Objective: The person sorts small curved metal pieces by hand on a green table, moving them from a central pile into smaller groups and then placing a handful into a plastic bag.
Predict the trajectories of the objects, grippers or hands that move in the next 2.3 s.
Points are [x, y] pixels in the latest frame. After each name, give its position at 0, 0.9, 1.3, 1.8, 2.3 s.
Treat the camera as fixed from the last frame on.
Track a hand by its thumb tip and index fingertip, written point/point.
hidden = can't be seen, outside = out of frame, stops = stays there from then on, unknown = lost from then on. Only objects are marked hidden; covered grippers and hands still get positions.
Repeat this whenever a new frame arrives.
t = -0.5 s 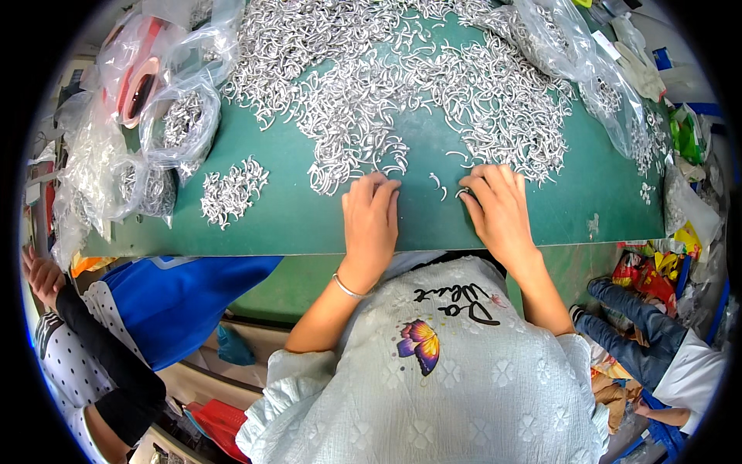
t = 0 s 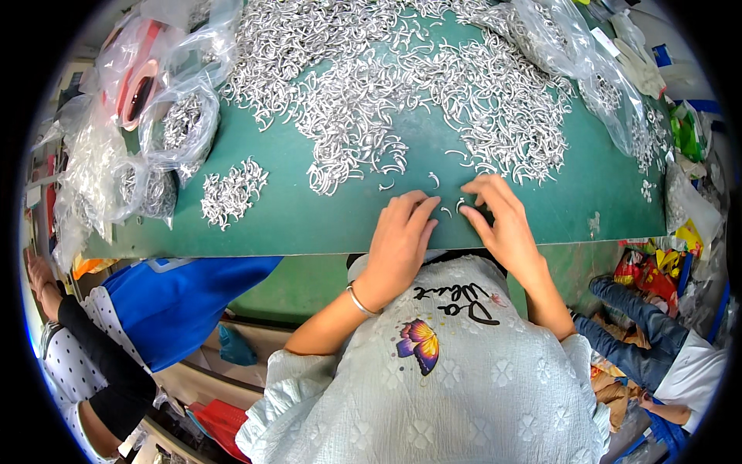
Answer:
small bunch of curved metal pieces: hidden [436, 217] [447, 223] [455, 223] [448, 219]
loose cluster of curved metal pieces: [464, 116] [456, 127] [493, 176] stops
left hand: [431, 223]/[436, 200] [435, 235]/[447, 222] [437, 235]/[447, 224] [447, 231]/[452, 222] [438, 231]/[448, 220]
right hand: [461, 218]/[459, 198] [427, 181]/[441, 136] [507, 198]/[519, 185] [510, 188]/[518, 178] [499, 209]/[503, 201]

